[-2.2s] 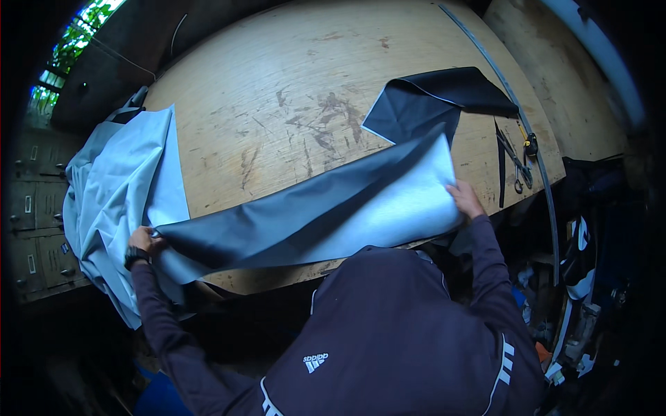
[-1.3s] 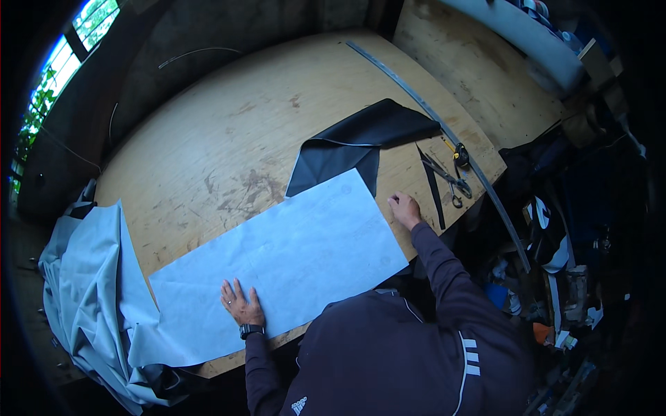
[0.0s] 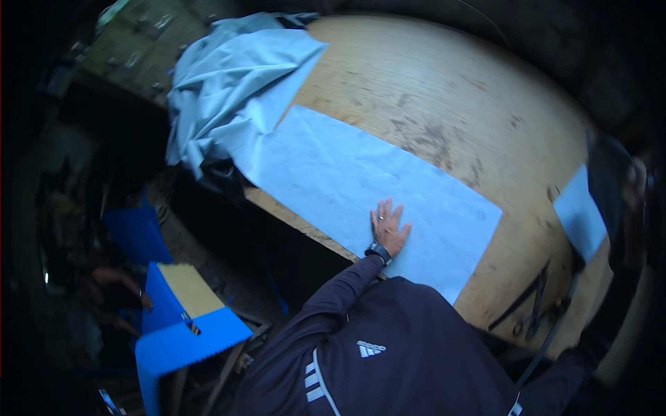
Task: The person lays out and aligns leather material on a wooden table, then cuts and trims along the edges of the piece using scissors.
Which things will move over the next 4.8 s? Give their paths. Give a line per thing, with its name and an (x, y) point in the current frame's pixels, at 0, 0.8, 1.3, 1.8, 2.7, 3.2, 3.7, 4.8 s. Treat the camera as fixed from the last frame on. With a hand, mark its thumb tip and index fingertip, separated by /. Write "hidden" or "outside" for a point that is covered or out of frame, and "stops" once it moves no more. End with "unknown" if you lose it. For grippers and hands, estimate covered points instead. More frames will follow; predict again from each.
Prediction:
black leather piece with rounded end: (609, 187) (378, 212) (383, 206) (362, 192) (414, 212) (421, 155) (437, 194) (452, 196)
left hand: (408, 224)/(399, 204) (299, 213)/(304, 211) (318, 235)/(316, 237) (253, 162)/(259, 155) (358, 164)/(370, 161) (391, 34)/(410, 13) (362, 206)/(364, 197) (428, 248)/(431, 249)
right hand: (632, 166)/(633, 159) (481, 231)/(480, 237) (448, 241)/(463, 237) (446, 237)/(454, 230) (474, 223)/(472, 223) (482, 184)/(477, 184) (480, 264)/(471, 260) (510, 265)/(516, 250)

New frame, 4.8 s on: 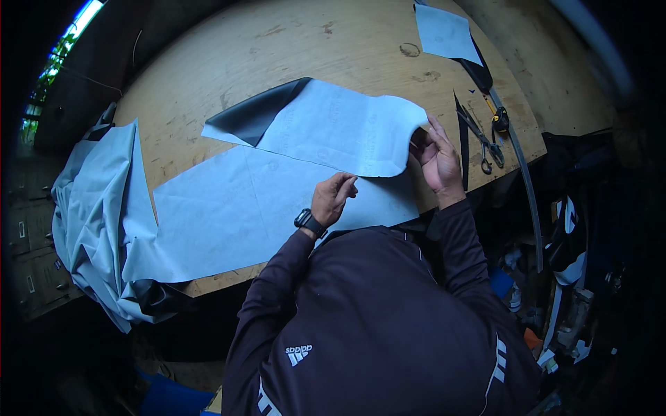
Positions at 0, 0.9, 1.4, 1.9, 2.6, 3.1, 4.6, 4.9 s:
black leather piece with rounded end: (328, 127) (315, 127) (306, 161) (312, 163) (314, 160) (303, 187) (281, 220) (275, 217)
large metal scissors: (482, 140) (482, 140) (482, 140) (482, 140) (482, 140) (482, 140) (406, 118) (329, 125)
left hand: (354, 185)/(356, 183) (367, 168)/(370, 157) (347, 185)/(346, 169) (348, 189)/(349, 181) (355, 190)/(354, 175) (276, 193)/(277, 188) (264, 217)/(262, 210) (260, 216)/(258, 208)
right hand: (432, 130)/(425, 115) (383, 145)/(382, 130) (356, 176)/(353, 160) (358, 181)/(355, 171) (364, 183)/(366, 177) (495, 163)/(499, 149) (418, 119)/(413, 128) (349, 142)/(354, 141)

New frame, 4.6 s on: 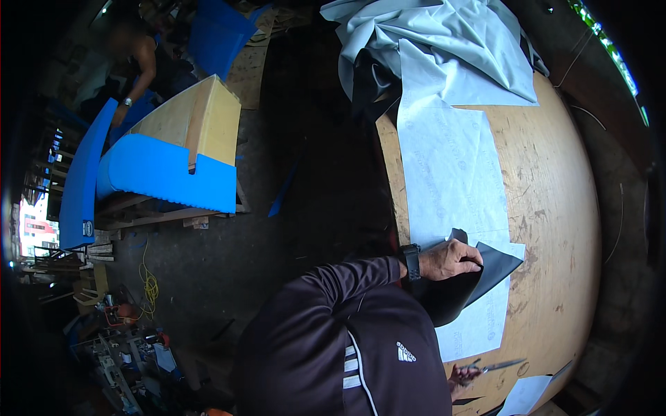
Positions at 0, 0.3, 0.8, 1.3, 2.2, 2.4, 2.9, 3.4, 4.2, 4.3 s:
black leather piece with rounded end: (468, 281) (476, 280) (503, 282) (499, 285) (500, 290) (499, 295) (502, 314) (498, 296) (476, 280) (472, 270)
large metal scissors: (484, 369) (516, 332) (494, 317) (490, 320) (488, 349) (455, 384) (445, 393) stops
left hand: (478, 269)/(480, 264) (481, 268)/(485, 265) (483, 287)/(488, 287) (475, 297)/(480, 298) (479, 302)/(498, 292) (478, 313)/(514, 286) (449, 370)/(476, 370) (475, 370)/(491, 354) (507, 183)/(514, 180) (502, 184)/(510, 182)
right hand: (478, 376)/(472, 370) (496, 339)/(489, 336) (463, 345)/(496, 340) (466, 349)/(498, 343) (462, 360)/(473, 369) (438, 384)/(440, 395) (489, 346)/(494, 320) (477, 359)/(483, 337) (505, 353)/(501, 360) (501, 344)/(500, 350)

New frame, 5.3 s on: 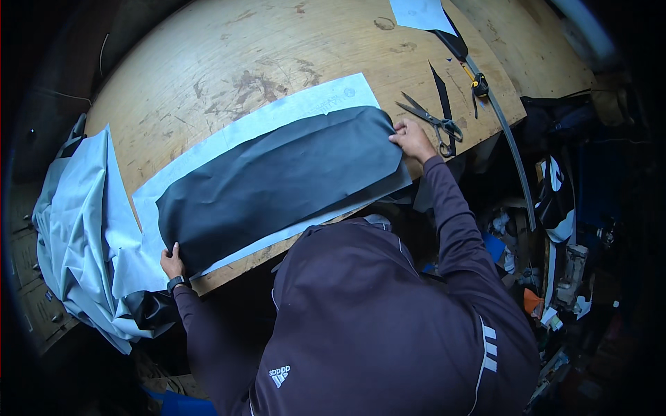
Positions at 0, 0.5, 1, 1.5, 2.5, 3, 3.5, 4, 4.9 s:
black leather piece with rounded end: (281, 182) (269, 197) (266, 192) (274, 198) (281, 185) (286, 178) (283, 176) (300, 163) (300, 163)
large metal scissors: (435, 122) (435, 122) (435, 122) (435, 122) (435, 122) (428, 119) (440, 114) (438, 115) (414, 182)
left hand: (176, 245)/(174, 254) (174, 262)/(173, 270) (186, 255)/(185, 260) (178, 259)/(178, 264) (189, 255)/(187, 260) (189, 254)/(189, 262) (188, 253)/(189, 260) (273, 176)/(265, 166) (377, 161)/(377, 141)
right hand: (386, 138)/(393, 131) (383, 162)/(388, 165) (401, 162)/(407, 168) (396, 171)/(400, 173) (384, 104)/(385, 101) (432, 112)/(433, 103) (421, 130)/(422, 126) (441, 135)/(449, 129) (412, 208)/(414, 221)

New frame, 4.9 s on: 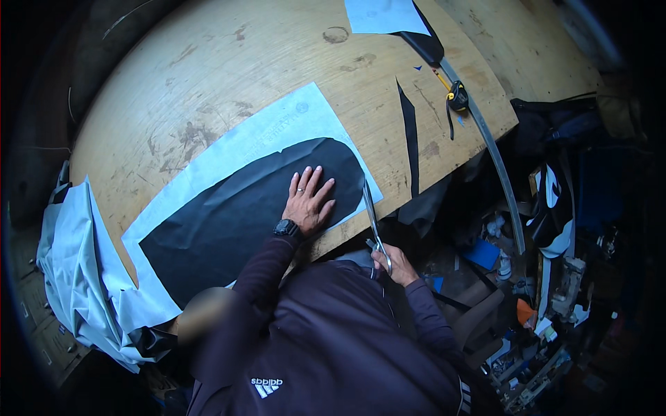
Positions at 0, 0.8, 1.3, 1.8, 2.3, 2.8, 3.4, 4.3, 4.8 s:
large metal scissors: (374, 224) (371, 206) (376, 200) (379, 156) (366, 146) (363, 141) (355, 136) (393, 108) (401, 109)
right hand: (371, 252)/(377, 260) (365, 230)/(373, 238) (379, 226)/(386, 237) (395, 180)/(414, 171) (387, 174)/(405, 158) (389, 164)/(404, 148) (384, 161)/(398, 142) (406, 135)/(418, 123) (363, 168)/(370, 160)

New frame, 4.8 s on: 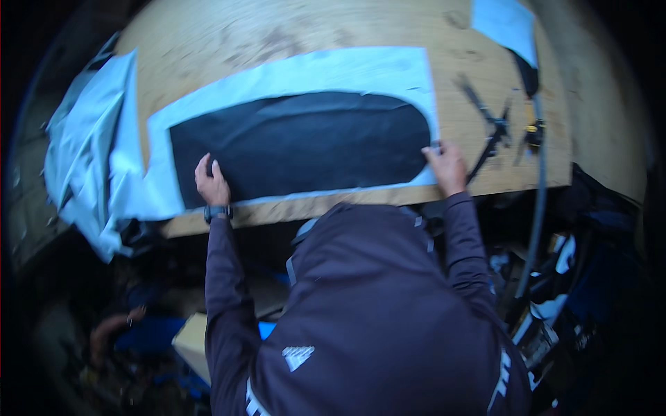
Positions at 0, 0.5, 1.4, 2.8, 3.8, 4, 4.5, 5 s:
black leather piece with rounded end: (302, 144) (286, 144) (298, 145) (291, 148) (298, 139) (302, 141) (310, 140) (310, 140)
large metal scissors: (489, 116) (489, 116) (489, 116) (489, 116) (489, 116) (489, 116) (485, 112) (495, 153)
left hand: (216, 164)/(209, 157) (186, 195)/(188, 186) (192, 190)/(190, 193) (191, 191)/(190, 196) (182, 192)/(182, 197) (184, 191)/(184, 196) (322, 140)/(323, 130) (411, 165)/(420, 142)

